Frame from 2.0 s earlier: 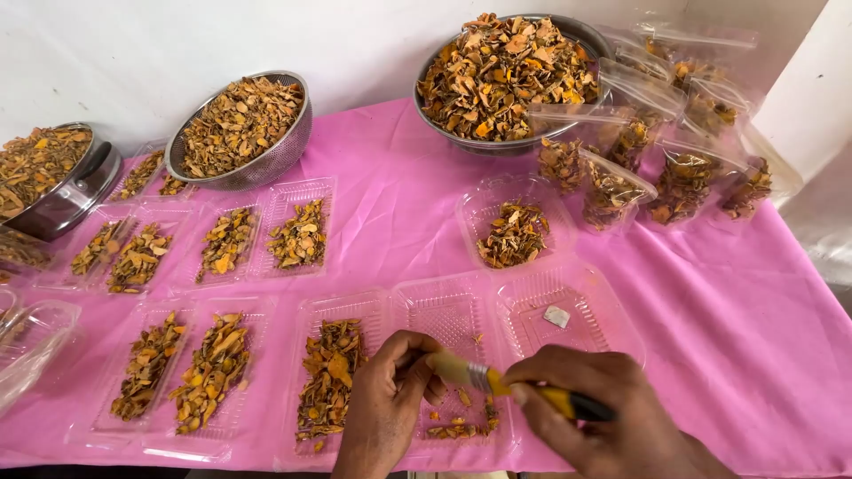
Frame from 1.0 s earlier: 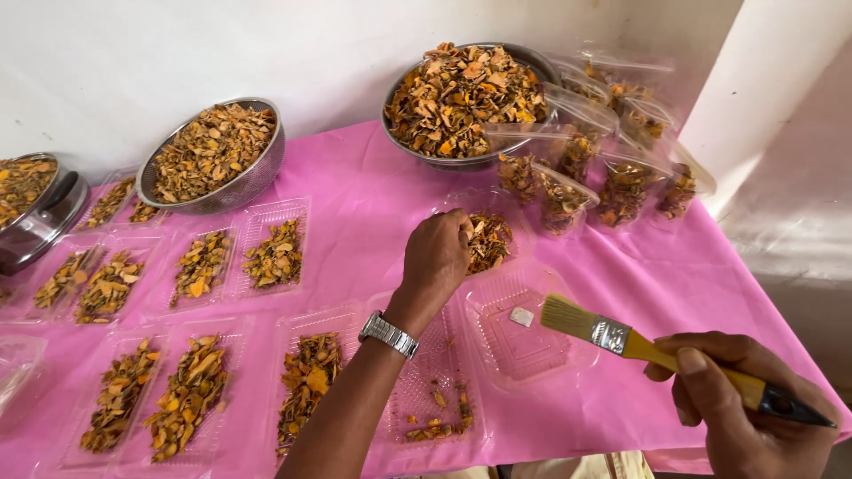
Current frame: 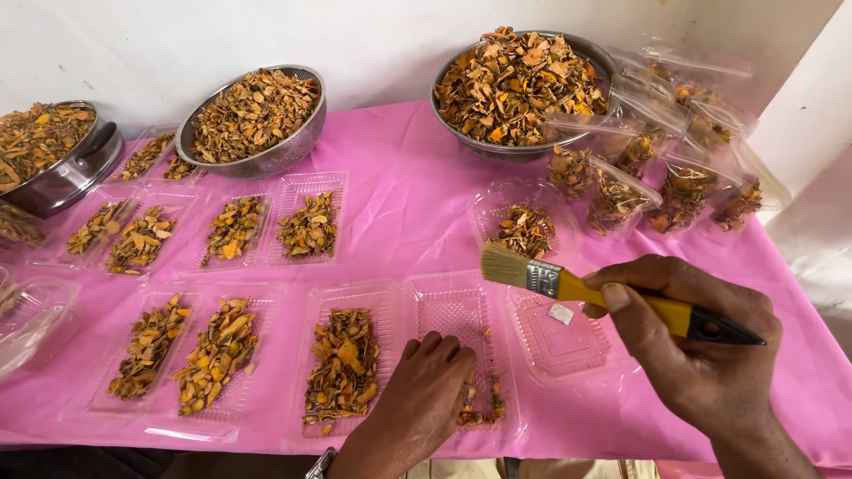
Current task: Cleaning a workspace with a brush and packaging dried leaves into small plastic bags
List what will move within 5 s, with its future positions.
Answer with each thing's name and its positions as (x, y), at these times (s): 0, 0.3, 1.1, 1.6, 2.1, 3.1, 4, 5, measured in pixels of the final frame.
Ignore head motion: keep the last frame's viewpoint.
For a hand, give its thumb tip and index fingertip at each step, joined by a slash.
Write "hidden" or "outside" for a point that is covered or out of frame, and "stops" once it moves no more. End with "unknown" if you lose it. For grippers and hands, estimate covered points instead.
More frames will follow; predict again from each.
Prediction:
yellow paintbrush with black handle tip: (606, 295) (628, 294) (535, 367) (629, 420) (674, 468) (487, 408) (464, 413) (480, 365)
small dried leaf piece: (470, 392) (480, 324) hidden hidden hidden hidden hidden hidden
left hand: (455, 387)/(464, 378) (468, 334)/(480, 322) (448, 337)/(454, 338) (498, 237)/(503, 241) (475, 325)/(484, 303) (429, 446)/(418, 411) (428, 425)/(424, 431) (436, 444)/(421, 417)
right hand: (609, 291)/(600, 280) (630, 288)/(620, 280) (545, 371)/(534, 365) (645, 407)/(639, 432) (776, 424)/(763, 432) (521, 430)/(492, 407) (464, 406)/(479, 417) (488, 378)/(468, 369)

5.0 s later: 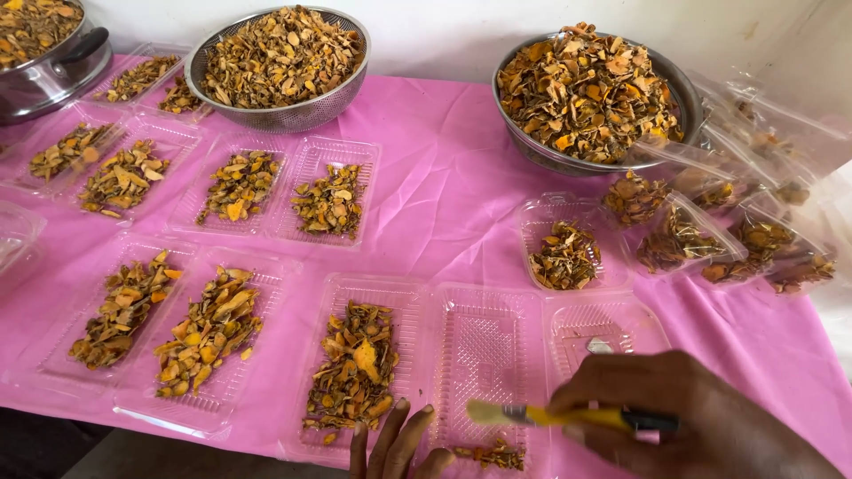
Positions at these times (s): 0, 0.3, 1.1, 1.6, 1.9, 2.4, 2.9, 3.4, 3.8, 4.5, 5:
yellow paintbrush with black handle tip: (559, 416) (576, 335) (629, 295) (643, 292) (656, 292) (650, 292) (650, 292) (641, 293) (638, 294) (650, 305) (650, 303)
left hand: (462, 477)/(448, 443) (482, 437)/(475, 433) (503, 454)/(507, 439) (512, 467)/(482, 429) (524, 454)/(494, 420) (488, 431)/(482, 427) (488, 442)/(479, 426) (508, 454)/(491, 460) (501, 450)/(499, 448) (505, 456)/(498, 451) (499, 474)/(523, 475)
right hand: (569, 435)/(543, 419) (582, 329)/(567, 332) (637, 287)/(624, 290) (650, 291)/(634, 278) (659, 290)/(642, 280) (656, 293)/(641, 283) (654, 296)/(639, 282) (649, 294)/(630, 283) (643, 298)/(627, 285) (647, 305)/(633, 295) (649, 305)/(634, 293)

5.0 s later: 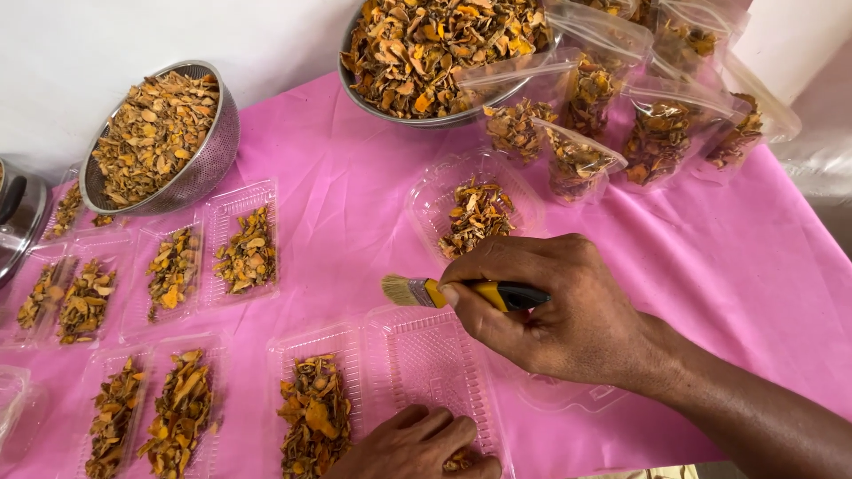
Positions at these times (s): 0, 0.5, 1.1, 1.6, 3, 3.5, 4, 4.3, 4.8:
yellow paintbrush with black handle tip: (461, 293) (460, 289) (459, 295) (468, 299) (429, 434) (405, 442) (399, 420) (401, 442) (414, 411)
left hand: (456, 467)/(478, 462) (464, 476)/(473, 463) (430, 431)/(442, 419) (480, 478)/(447, 418) outside/(402, 441) outside/(399, 450) outside/(405, 441) outside/(403, 448) outside/(395, 441)
right hand: (454, 298)/(445, 285) (455, 293)/(445, 279) (453, 300)/(444, 289) (464, 298)/(457, 281) (428, 441)/(422, 438) (403, 444)/(396, 448) (387, 425)/(393, 421) (388, 447)/(390, 436) (400, 412)/(410, 407)

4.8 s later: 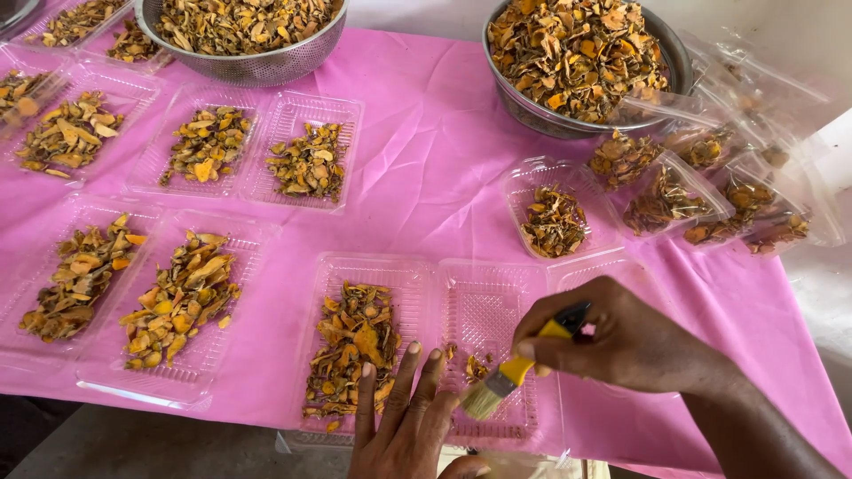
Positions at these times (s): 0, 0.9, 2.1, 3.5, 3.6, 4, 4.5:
yellow paintbrush with black handle tip: (526, 358) (550, 348) (522, 335) (648, 278) (643, 281) (633, 301) (607, 344)
left hand: (488, 460)/(460, 388) (493, 465)/(456, 388) (492, 464)/(456, 415) (441, 338)/(460, 310) (445, 332)/(453, 315) (458, 335)/(462, 312) (471, 302)/(472, 297)
right hand: (519, 353)/(511, 355) (545, 343)/(533, 346) (513, 337)/(509, 340) (674, 281)/(644, 260) (656, 285)/(633, 267) (638, 311)/(619, 290) (616, 359)/(602, 338)

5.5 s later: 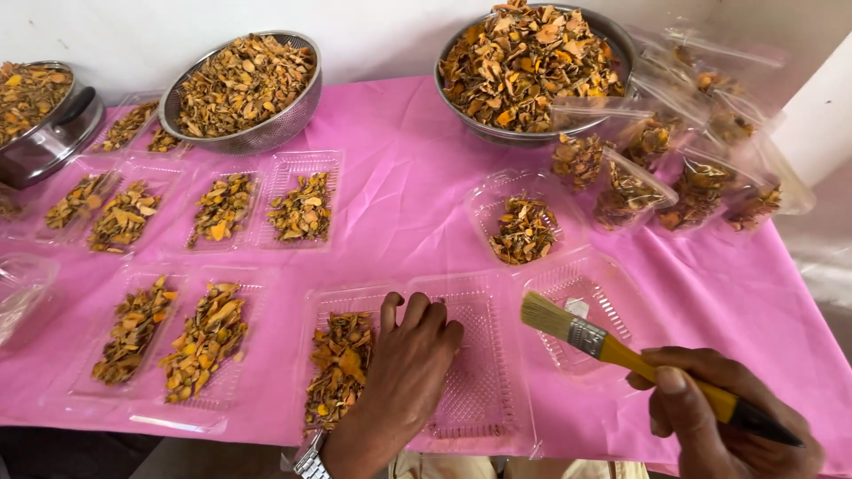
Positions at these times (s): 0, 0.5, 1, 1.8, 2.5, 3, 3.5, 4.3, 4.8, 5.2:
yellow paintbrush with black handle tip: (642, 365) (541, 375) (651, 393) (636, 398) (602, 409) (532, 396) (596, 390) (679, 407) (635, 406) (639, 413)
small dried leaf piece: hidden hidden hidden hidden (442, 330) (455, 315) (483, 271) hidden hidden hidden
left hand: (435, 354)/(446, 340) (459, 323)/(460, 316) (506, 232)/(512, 245) (401, 359)/(423, 337) (443, 336)/(441, 333) (449, 316)/(458, 317) (478, 276)/(478, 283) (488, 246)/(480, 244) (425, 366)/(443, 323) (430, 360)/(435, 349)
right hand: (664, 361)/(653, 353) (559, 391)/(545, 375) (687, 397)/(665, 386) (681, 416)/(654, 401) (630, 417)/(605, 407) (548, 409)/(538, 392) (626, 400)/(604, 390) (723, 430)/(694, 414) (672, 421)/(646, 410) (683, 432)/(657, 420)

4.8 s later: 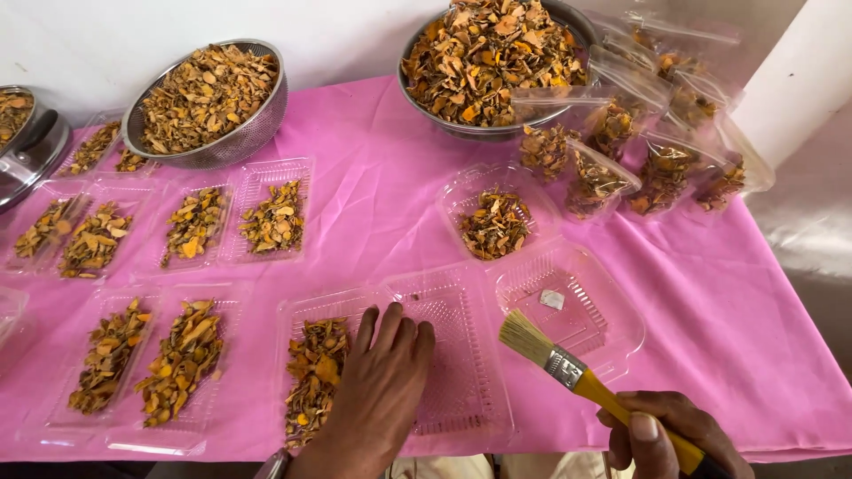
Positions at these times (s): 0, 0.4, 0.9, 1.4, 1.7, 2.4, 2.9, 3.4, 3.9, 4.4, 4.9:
yellow paintbrush with black handle tip: (607, 398) (612, 404) (578, 419) (551, 398) (539, 399) (588, 423) (575, 419) (564, 425) (570, 425) (580, 421) (577, 423)
left hand: (405, 370)/(421, 326) (410, 364)/(414, 352) (402, 356)/(415, 343) (433, 323)/(437, 315) (450, 324)/(453, 318) (492, 225)/(498, 226) (439, 244)/(457, 232) (370, 347)/(397, 309) (386, 340)/(398, 312) (403, 340)/(408, 349) (423, 350)/(420, 318)
right hand: (642, 411)/(618, 401) (654, 421)/(630, 410) (608, 436)/(591, 424) (576, 417)/(558, 401) (565, 411)/(545, 404) (618, 449)/(602, 429) (605, 451)/(591, 428) (596, 459)/(584, 433) (604, 457)/(590, 434) (611, 453)/(598, 430) (610, 454)/(598, 429)

